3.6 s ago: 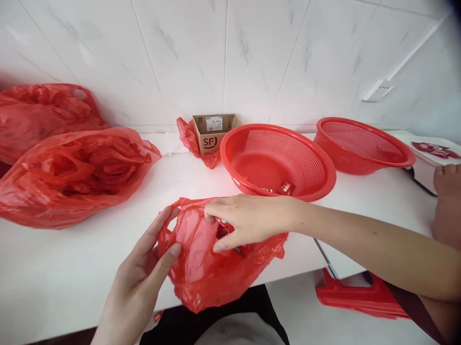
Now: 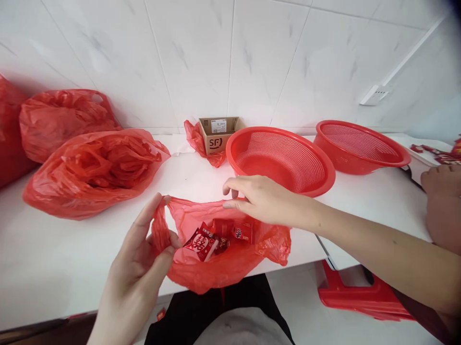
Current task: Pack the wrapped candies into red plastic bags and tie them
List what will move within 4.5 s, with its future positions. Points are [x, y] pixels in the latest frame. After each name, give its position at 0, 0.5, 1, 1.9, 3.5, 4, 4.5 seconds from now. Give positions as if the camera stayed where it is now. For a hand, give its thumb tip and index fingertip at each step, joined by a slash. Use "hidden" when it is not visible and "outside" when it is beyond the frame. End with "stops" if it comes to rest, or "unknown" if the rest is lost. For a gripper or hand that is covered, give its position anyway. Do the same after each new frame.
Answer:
red plastic bag: [218, 244] [211, 226] [189, 194] [214, 205] [233, 227] [222, 237] [213, 225]
right hand: [227, 202]/[229, 200] [310, 196]/[294, 195] [353, 132]/[324, 140] [265, 253]/[268, 231] [267, 255]/[262, 216] [229, 240]/[232, 218] [261, 229]/[265, 200]

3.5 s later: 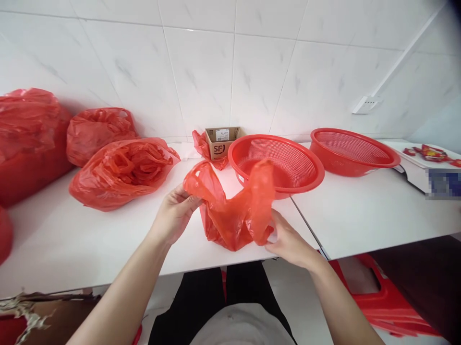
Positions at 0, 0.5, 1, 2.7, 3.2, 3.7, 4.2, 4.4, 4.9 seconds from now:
red plastic bag: [232, 213] [224, 225] [216, 212] [195, 186] [201, 196] [198, 193] [212, 189] [205, 194] [200, 192]
right hand: [262, 240]/[258, 207] [230, 228]/[232, 210] [255, 216]/[259, 193] [265, 171]/[260, 168] [247, 148]/[242, 147] [231, 138]/[222, 139] [234, 119]/[228, 113] [205, 127]/[190, 131] [213, 133]/[216, 136]

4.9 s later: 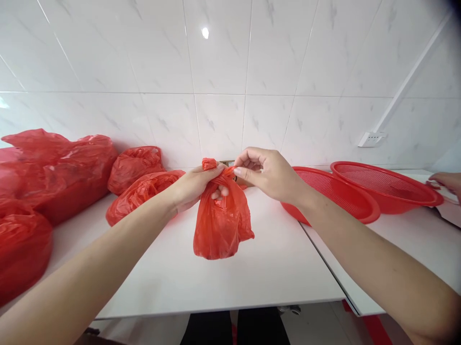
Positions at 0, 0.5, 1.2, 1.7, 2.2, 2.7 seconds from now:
red plastic bag: [220, 222] [229, 221] [234, 215] [239, 241] [237, 222] [224, 237]
left hand: [229, 165]/[227, 183] [213, 189]/[225, 187] [216, 203]/[225, 219] [244, 201]/[234, 217] [236, 210]/[236, 209] [225, 200]/[228, 187]
right hand: [234, 176]/[235, 178] [229, 181]/[222, 172] [253, 182]/[257, 187] [233, 192]/[231, 197] [244, 209]/[243, 202] [233, 205]/[233, 196]

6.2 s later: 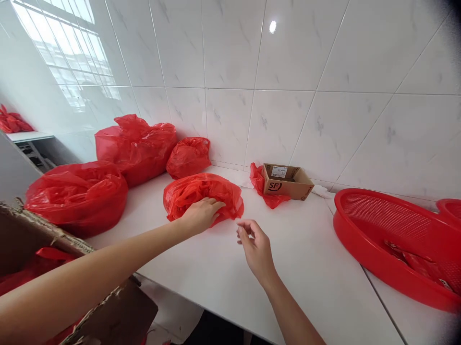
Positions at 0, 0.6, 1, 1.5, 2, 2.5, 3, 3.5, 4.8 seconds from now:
red plastic bag: hidden hidden hidden [250, 214] [295, 235] [298, 252] [278, 263] [270, 263] [284, 271]
bundle of red plastic bags: [202, 196] [203, 199] [226, 202] [222, 203] [217, 192] stops
left hand: [217, 213]/[224, 207] [208, 203]/[221, 187] [220, 199]/[233, 182] [235, 220]/[240, 207] [233, 205]/[238, 192] [299, 265]/[291, 222] [259, 241]/[256, 251] [230, 232]/[234, 240] unknown
right hand: [240, 228]/[236, 228] [246, 214]/[249, 218] [311, 223]/[315, 228] [248, 225]/[248, 220] [326, 219]/[322, 225] [334, 225]/[325, 233] [322, 238]/[322, 238] [331, 274]/[320, 265] [329, 308]/[314, 289]

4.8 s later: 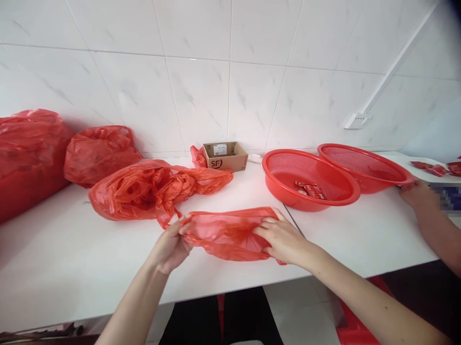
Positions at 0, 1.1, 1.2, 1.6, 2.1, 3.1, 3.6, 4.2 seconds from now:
red plastic bag: [230, 235] [239, 236] [240, 238] [238, 268] [245, 244] [248, 249] [247, 248] [241, 250]
red candy with QR code: hidden hidden hidden hidden [327, 214] [249, 244] stops
red candy with yellow picture: hidden hidden hidden hidden hidden [252, 223] [234, 242] [234, 242]
red candy with white pattern: hidden hidden hidden [309, 208] [309, 208] [309, 208] [309, 208] [309, 191]
right hand: [263, 244]/[253, 237] [290, 201]/[283, 190] [293, 198]/[288, 184] [295, 191]/[290, 178] [325, 217]/[329, 211] [258, 218]/[248, 220] [295, 194]/[291, 183] [304, 199]/[304, 194]

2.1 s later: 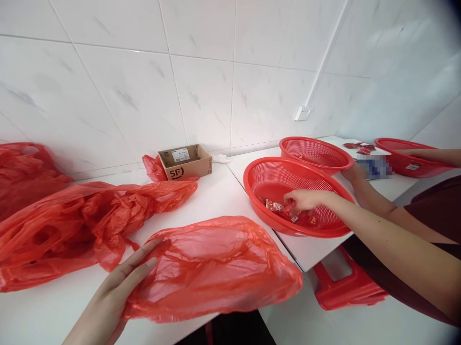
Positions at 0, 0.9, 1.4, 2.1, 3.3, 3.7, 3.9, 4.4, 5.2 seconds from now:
red plastic bag: [212, 268] [218, 271] [216, 272] [211, 274] [203, 270] [205, 271] [203, 271] [199, 281] [162, 259]
red candy with QR code: [291, 207] [214, 273] [214, 273] [214, 273] [214, 273] [214, 273] [214, 273] hidden hidden
red candy with yellow picture: hidden [218, 240] [200, 270] [200, 270] [200, 270] [200, 270] [200, 270] [200, 270] hidden
red candy with white pattern: [274, 206] [274, 206] [274, 206] [273, 189] [222, 248] [222, 248] [222, 248] [222, 248] hidden
left hand: [159, 255]/[163, 239] [176, 264]/[167, 236] [173, 268]/[169, 241] [165, 275]/[161, 246] [167, 271]/[158, 241] [165, 275]/[151, 243] [162, 276]/[148, 244] [156, 281]/[159, 270] [12, 200]/[44, 217]
right hand: [290, 210]/[292, 203] [225, 232]/[215, 237] [259, 195]/[255, 184] [269, 197]/[269, 192] unknown

